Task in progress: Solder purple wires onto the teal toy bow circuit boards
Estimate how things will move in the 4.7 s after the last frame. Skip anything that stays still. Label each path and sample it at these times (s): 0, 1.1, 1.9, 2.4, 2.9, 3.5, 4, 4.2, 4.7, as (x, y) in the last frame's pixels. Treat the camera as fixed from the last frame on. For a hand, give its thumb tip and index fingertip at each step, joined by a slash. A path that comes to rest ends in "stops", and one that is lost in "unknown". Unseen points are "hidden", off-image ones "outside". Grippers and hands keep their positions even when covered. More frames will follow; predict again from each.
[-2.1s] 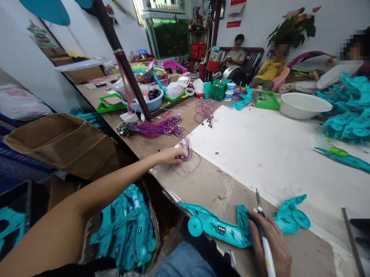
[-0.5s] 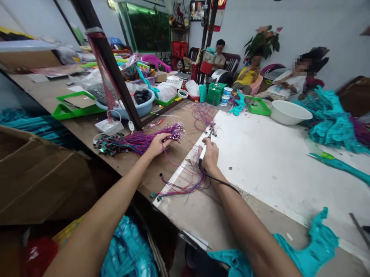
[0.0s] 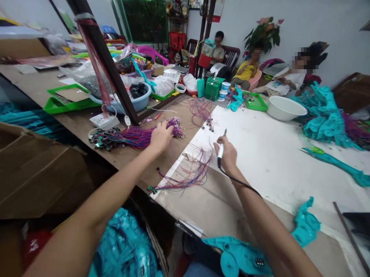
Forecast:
white soldering iron: (221, 150) outside outside (311, 276) (330, 230) (335, 274) outside outside outside
teal toy bow shell: (272, 254) (272, 254) (272, 254) (273, 248) (298, 240) (305, 243) stops
thin purple wire lead: hidden hidden outside (332, 239) (292, 219) (316, 213) (290, 201) (287, 198) (285, 197)
right hand: (216, 143)/(217, 141) outside outside (304, 252)/(292, 238) (320, 219)/(309, 212) (303, 243)/(310, 239) outside/(336, 265) outside outside

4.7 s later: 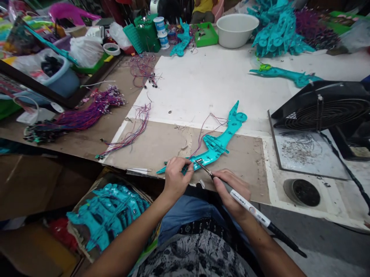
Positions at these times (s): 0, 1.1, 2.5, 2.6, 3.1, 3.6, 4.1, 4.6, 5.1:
white soldering iron: (243, 202) (243, 199) (306, 226) (340, 228) (252, 199) (222, 193) (276, 197) (243, 205) (240, 204)
round flux tin: (303, 192) (303, 192) (301, 190) (301, 190) (238, 172) (213, 169) (264, 173) stops
left hand: (192, 164)/(192, 167) (191, 164)/(192, 167) (192, 164)/(193, 165) (192, 163)/(193, 163) (199, 166)/(199, 168) (201, 165)/(201, 169) (190, 165)/(191, 168) (193, 166)/(194, 169) (193, 166)/(194, 169)
right hand: (216, 178)/(211, 175) (217, 176)/(211, 174) (283, 188)/(291, 179) (299, 192)/(338, 190) (235, 183)/(260, 168) (210, 178)/(218, 162) (256, 182)/(277, 165) (218, 182)/(213, 183) (216, 183)/(210, 182)

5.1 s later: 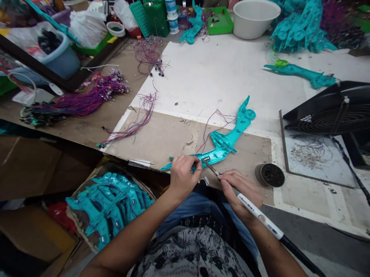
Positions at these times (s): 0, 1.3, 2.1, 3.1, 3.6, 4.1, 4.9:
white soldering iron: (250, 205) (240, 181) (262, 208) (269, 212) (271, 212) (278, 203) (235, 127)
thin purple wire lead: (210, 119) (213, 117) (215, 117) (215, 117) (215, 117) (219, 114) (214, 135)
left hand: (199, 162)/(199, 165) (205, 159)/(207, 160) (209, 160)/(209, 162) (210, 160)/(209, 161) (210, 160)/(209, 162) (209, 161)/(209, 153) (200, 159)/(200, 152)
right hand: (224, 181)/(218, 181) (224, 164)/(224, 151) (237, 183)/(233, 179) (240, 183)/(236, 180) (242, 183)/(239, 179) (259, 176)/(253, 165) (234, 117)/(224, 109)

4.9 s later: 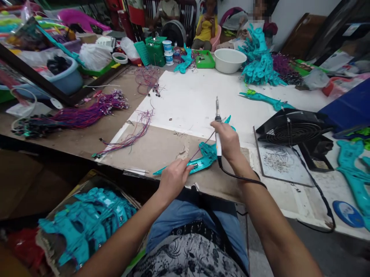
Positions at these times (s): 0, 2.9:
white soldering iron: (218, 138) outside
teal toy bow shell: (208, 154) outside
right hand: (216, 130)/(209, 124) outside

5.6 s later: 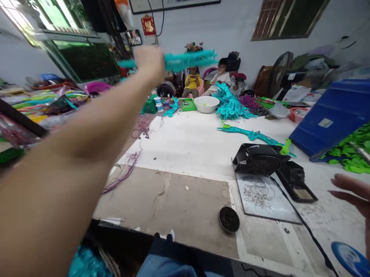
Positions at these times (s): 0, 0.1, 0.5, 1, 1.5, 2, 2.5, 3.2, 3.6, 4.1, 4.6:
white soldering iron: hidden hidden hidden (321, 226) (198, 252) (198, 232) (199, 234) (200, 230) (219, 274) outside outside
teal toy bow shell: (171, 58) (174, 86) (180, 137) (180, 129) (196, 213) (199, 202) (196, 205) (194, 204) stops
teal toy bow shell: (171, 65) (174, 92) (182, 142) (179, 144) stops
thin purple wire lead: hidden hidden hidden (148, 131) (174, 172) (174, 172) (181, 163) (148, 188) (141, 198) stops
left hand: (171, 83)/(165, 76) (171, 92)/(165, 88) (175, 145)/(170, 141) (152, 164)/(146, 154) (167, 246)/(163, 215) (160, 195)/(160, 187) (178, 178)/(178, 181) (128, 181)/(132, 180) (177, 220)/(180, 217) (179, 217)/(177, 219) (171, 215)/(171, 214)

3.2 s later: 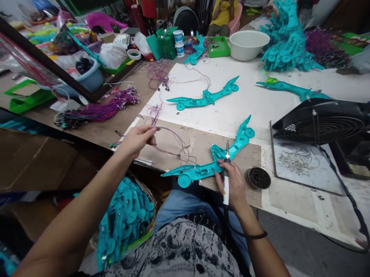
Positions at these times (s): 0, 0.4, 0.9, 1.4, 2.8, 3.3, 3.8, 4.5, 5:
white soldering iron: (226, 181) (252, 216) (252, 223) (248, 228) (273, 208) (257, 200) (242, 192) (227, 163) (217, 153)
teal toy bow shell: (219, 160) (221, 160) (221, 161) (221, 161) (220, 161) (46, 240) hidden hidden hidden
thin purple wire lead: (175, 138) (168, 146) (168, 147) (168, 147) (171, 132) (171, 132) (171, 132) (179, 137) (169, 148)
left hand: (155, 129)/(158, 129) (203, 170)/(205, 168) (205, 168)/(202, 169) (198, 165)/(198, 164) (208, 188)/(204, 170) (70, 250)/(55, 252) (6, 195)/outside (181, 114)/(180, 117) (151, 106)/(154, 107)
right hand: (217, 172)/(218, 165) (230, 192)/(227, 183) (229, 195)/(223, 192) (223, 199)/(217, 195) (264, 195)/(253, 173) unknown

